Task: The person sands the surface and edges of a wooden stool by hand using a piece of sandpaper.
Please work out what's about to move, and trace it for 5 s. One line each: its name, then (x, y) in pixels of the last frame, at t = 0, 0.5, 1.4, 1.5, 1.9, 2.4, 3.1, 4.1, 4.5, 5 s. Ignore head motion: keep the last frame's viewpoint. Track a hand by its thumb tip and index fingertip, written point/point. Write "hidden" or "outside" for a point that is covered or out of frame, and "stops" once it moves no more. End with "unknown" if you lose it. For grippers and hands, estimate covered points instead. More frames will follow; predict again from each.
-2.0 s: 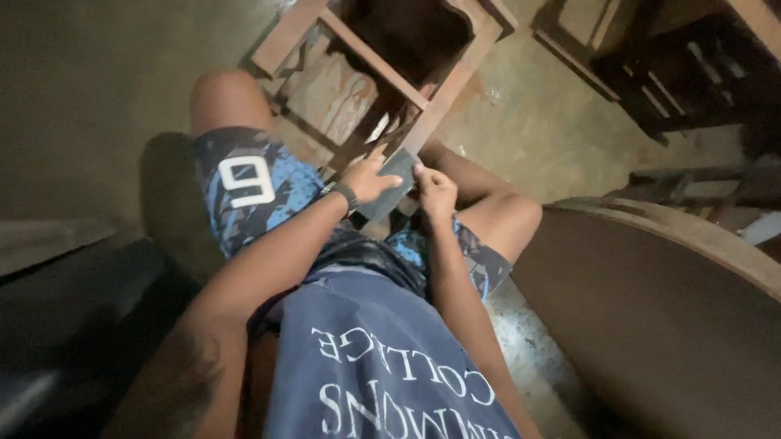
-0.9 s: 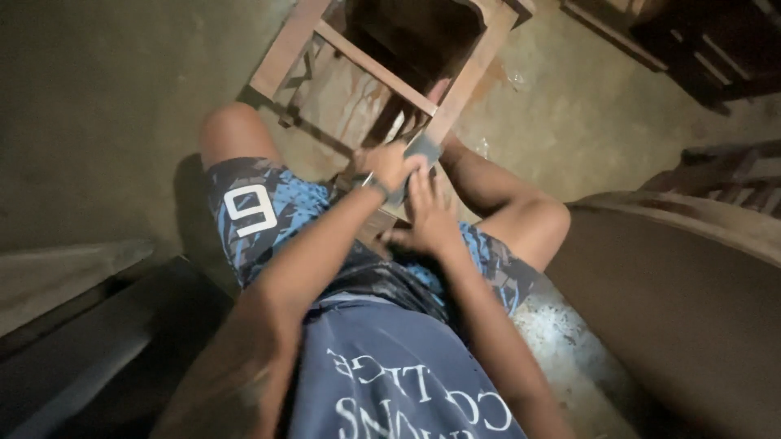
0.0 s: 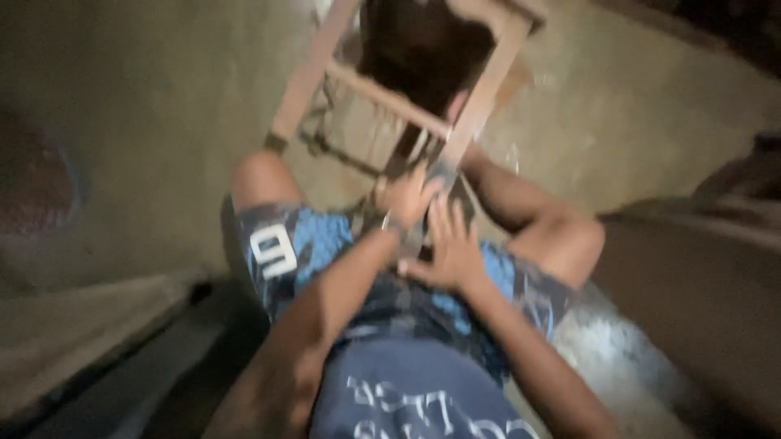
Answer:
dark gray sandpaper block: (432, 188) (427, 195) (436, 160) (442, 152) (429, 187) (426, 200) (436, 157) (427, 183) (421, 191) (429, 172)
left hand: (441, 183)/(425, 163) (448, 192)/(416, 194) (437, 163)/(417, 158) (448, 156)/(426, 165) (439, 188)/(412, 200) (437, 203)/(407, 217) (439, 160)/(418, 171) (434, 187)/(411, 201) (428, 195)/(410, 209) (433, 178)/(421, 190)
right hand: (399, 269)/(431, 205) (397, 272)/(427, 211) (408, 233)/(436, 175) (413, 227)/(442, 171) (406, 260)/(430, 203) (397, 278)/(424, 217) (416, 242)/(438, 176) (404, 275)/(427, 203) (407, 283)/(423, 211) (422, 256)/(436, 194)

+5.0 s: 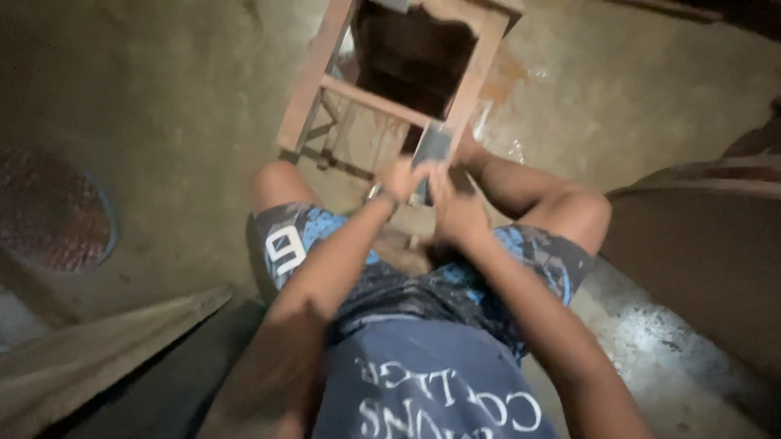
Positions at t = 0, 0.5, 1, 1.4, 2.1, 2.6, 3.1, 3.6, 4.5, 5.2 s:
dark gray sandpaper block: (428, 159) (443, 135) (442, 134) (430, 188) (429, 186) (431, 167) (439, 156) (439, 158) (427, 181) (445, 144)
left hand: (432, 164)/(423, 178) (453, 140)/(431, 158) (454, 135)/(426, 148) (438, 192)/(416, 202) (436, 188)/(410, 202) (433, 164)/(413, 181) (442, 153)/(419, 163) (445, 159)/(425, 169) (435, 185)/(415, 193) (448, 147)/(426, 167)
right hand: (429, 240)/(437, 178) (428, 215)/(446, 150) (434, 207)/(446, 147) (409, 277)/(429, 209) (414, 266)/(426, 209) (438, 176)/(441, 184) (444, 171)/(447, 177) (443, 175)/(447, 178) (421, 249)/(427, 210) (421, 243)/(447, 171)

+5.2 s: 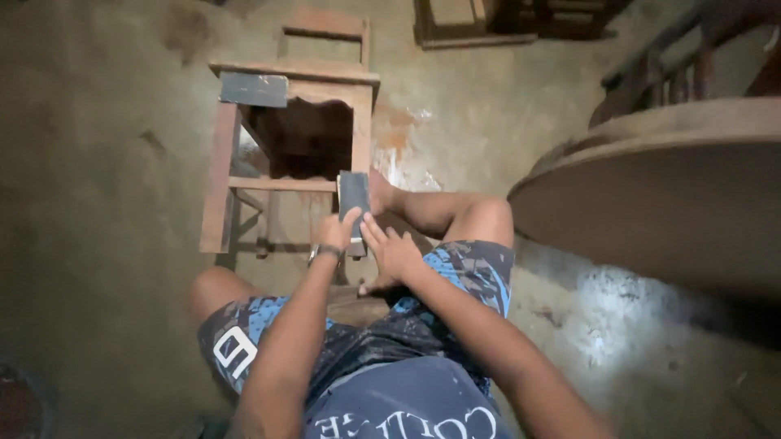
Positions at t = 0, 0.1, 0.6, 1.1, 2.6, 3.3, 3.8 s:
dark gray sandpaper block: (354, 204) (353, 229) (352, 193) (351, 191) (351, 240) (348, 214) (351, 237)
left hand: (358, 205)/(348, 227) (354, 233)/(349, 249) (357, 195)/(348, 213) (355, 194)/(349, 209) (357, 244)/(347, 257) (358, 216)/(348, 233) (359, 242)/(348, 259)
right hand: (362, 296)/(363, 226) (358, 318)/(362, 249) (367, 277)/(360, 213) (365, 273)/(360, 212) (349, 319)/(360, 263) (353, 298)/(358, 230) (346, 334)/(354, 261)

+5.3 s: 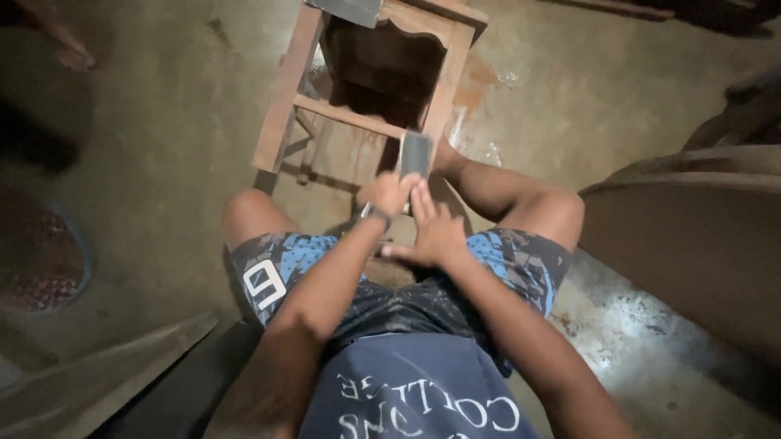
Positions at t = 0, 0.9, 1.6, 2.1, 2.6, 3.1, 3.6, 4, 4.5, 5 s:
dark gray sandpaper block: (415, 166) (406, 214) (417, 232) (417, 233) (417, 225) (375, 202) (378, 184) (439, 223) (413, 212) (418, 208)
left hand: (420, 173)/(400, 192) (413, 223)/(393, 233) (424, 265)/(407, 251) (423, 222)/(407, 224) (417, 210)/(404, 222) (360, 213)/(353, 228) (335, 220)/(293, 172) (413, 232)/(434, 220) (421, 215)/(420, 210) (413, 223)/(412, 214)
right hand: (383, 250)/(415, 190) (398, 269)/(409, 232) (432, 207)/(435, 207) (431, 219)/(437, 221) (417, 243)/(431, 254) (411, 200)/(415, 203) (405, 174)/(408, 165) (437, 202)/(435, 184) (432, 186)/(421, 201) (450, 181)/(442, 183)

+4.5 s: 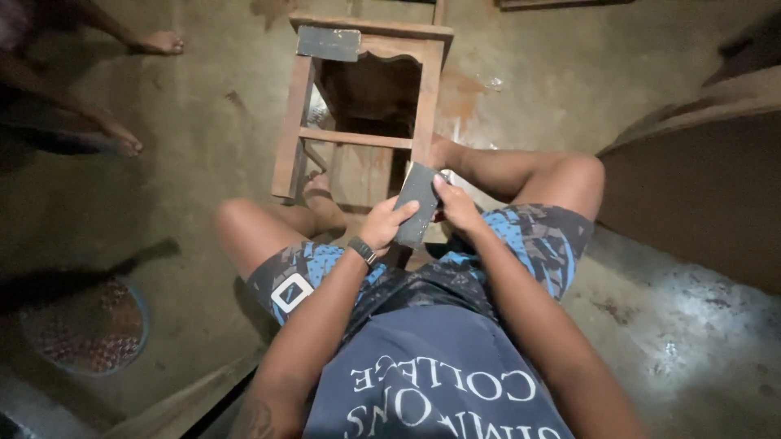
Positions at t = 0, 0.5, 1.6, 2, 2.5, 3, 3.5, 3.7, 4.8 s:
dark gray sandpaper block: (416, 204) (420, 200) (422, 188) (425, 183) (424, 192) (419, 192) (413, 195) (421, 186) (413, 194)
left hand: (422, 202)/(421, 200) (416, 210)/(415, 205) (409, 210)/(418, 228) (416, 213)/(418, 238) (414, 211)/(411, 238) (415, 213)/(417, 235) (409, 216)/(410, 240) (404, 216)/(405, 231) (404, 197)/(406, 204)
right hand: (429, 178)/(424, 196) (445, 171)/(440, 176) (437, 172)/(438, 196) (445, 172)/(445, 207) (424, 187)/(432, 223) (418, 191)/(430, 225) (419, 190)/(432, 224) (445, 168)/(446, 174) (450, 165)/(443, 199)

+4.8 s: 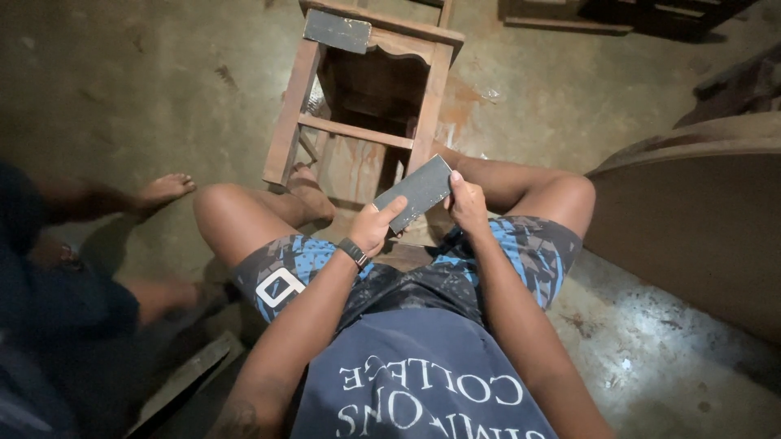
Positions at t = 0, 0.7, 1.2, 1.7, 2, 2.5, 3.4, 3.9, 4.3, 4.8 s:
dark gray sandpaper block: (414, 194) (412, 170) (415, 172) (417, 194) (429, 148) (434, 215) (430, 215) (428, 203) (427, 199) (423, 185)
left hand: (405, 197)/(406, 204) (407, 187)/(420, 166) (421, 203)/(425, 184) (419, 221)/(425, 203) (429, 181)/(431, 165) (433, 242)/(442, 222) (420, 236)/(428, 224) (424, 227)/(428, 215) (418, 232)/(425, 214) (419, 218)/(427, 197)
right hand: (453, 169)/(442, 202) (450, 171)/(452, 159) (434, 204)/(421, 169) (432, 227)/(423, 189) (439, 175)/(434, 146) (425, 186)/(430, 201) (422, 189)/(422, 191) (426, 184)/(425, 172) (434, 221)/(429, 198) (428, 228)/(423, 183)

